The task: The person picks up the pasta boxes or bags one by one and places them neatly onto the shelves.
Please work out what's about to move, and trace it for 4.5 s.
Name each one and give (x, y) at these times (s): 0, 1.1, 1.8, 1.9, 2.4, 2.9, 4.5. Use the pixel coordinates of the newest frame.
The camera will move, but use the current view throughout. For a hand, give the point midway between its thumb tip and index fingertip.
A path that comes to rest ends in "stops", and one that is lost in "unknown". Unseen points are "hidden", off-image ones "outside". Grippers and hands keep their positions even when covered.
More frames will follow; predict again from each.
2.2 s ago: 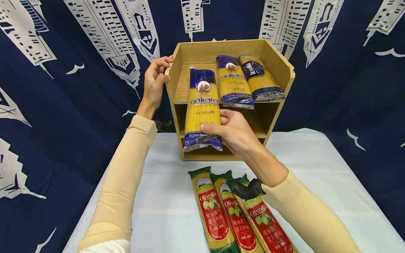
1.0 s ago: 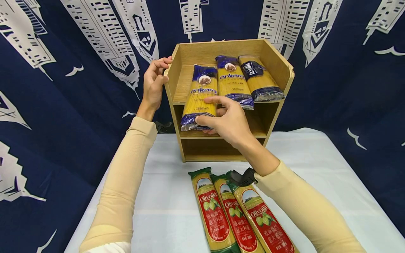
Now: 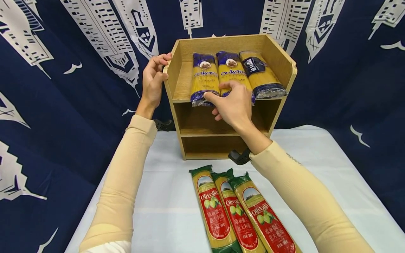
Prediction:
right hand: (216, 90) (247, 135) (265, 183) (266, 187) (274, 209) (277, 225) (273, 235)

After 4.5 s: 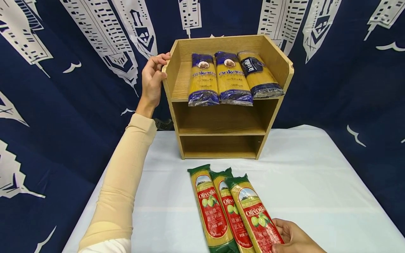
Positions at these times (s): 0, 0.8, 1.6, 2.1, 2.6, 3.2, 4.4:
green and red Olivoila spaghetti bag: (259, 222) (262, 187) (252, 152) (251, 140) (250, 141) (249, 140) (245, 121)
right hand: (270, 233) (268, 192) (264, 159) (266, 144) (261, 149) (261, 155) (260, 152)

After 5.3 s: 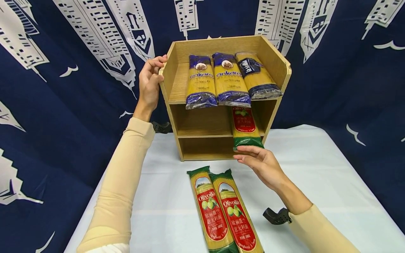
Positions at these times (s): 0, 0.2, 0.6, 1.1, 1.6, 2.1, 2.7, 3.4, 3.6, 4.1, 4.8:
green and red Olivoila spaghetti bag: (235, 216) (235, 216) (235, 216) (235, 216) (235, 216) (235, 216) (235, 216) (234, 218) (233, 218) (231, 218) (227, 220)
right hand: (244, 154) (246, 149) (247, 143) (248, 145) (255, 163) (253, 186) (250, 210) (249, 220) (247, 223) (243, 229) (240, 234)

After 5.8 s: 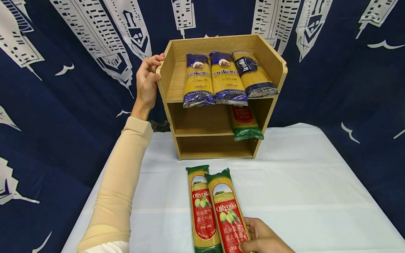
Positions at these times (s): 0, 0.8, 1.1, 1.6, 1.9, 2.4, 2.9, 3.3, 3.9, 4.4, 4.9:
green and red Olivoila spaghetti bag: (229, 221) (224, 195) (222, 181) (222, 167) (222, 159) (220, 148) (220, 141) (219, 143) (219, 143) (218, 137) (219, 126)
right hand: (239, 238) (231, 206) (228, 190) (228, 176) (228, 166) (227, 154) (228, 149) (235, 150) (229, 165) (227, 157) (228, 144)

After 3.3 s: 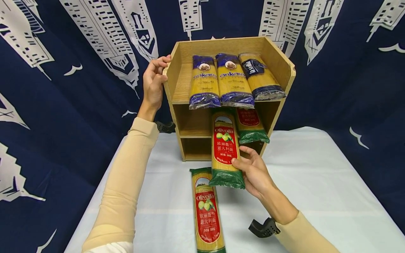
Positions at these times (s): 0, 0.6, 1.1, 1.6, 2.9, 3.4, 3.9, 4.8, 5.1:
green and red Olivoila spaghetti bag: (225, 145) (225, 145) (224, 140) (224, 128) (225, 125) (225, 121) (224, 115) stops
right hand: (240, 153) (234, 168) (232, 160) (233, 146) (223, 168) (223, 156) (224, 146) (225, 159) (224, 175)

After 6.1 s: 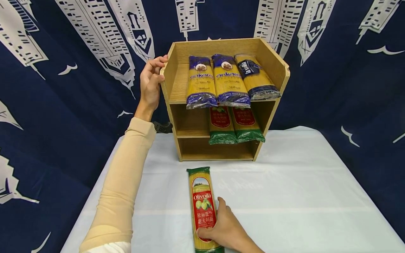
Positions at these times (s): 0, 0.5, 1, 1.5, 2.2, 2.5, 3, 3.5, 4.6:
green and red Olivoila spaghetti bag: (203, 209) (203, 209) (204, 209) (206, 209) (206, 209) (205, 209) (204, 209) (204, 202) (199, 168)
right hand: (213, 213) (210, 216) (210, 221) (212, 225) (212, 224) (210, 225) (209, 224) (209, 216) (202, 176)

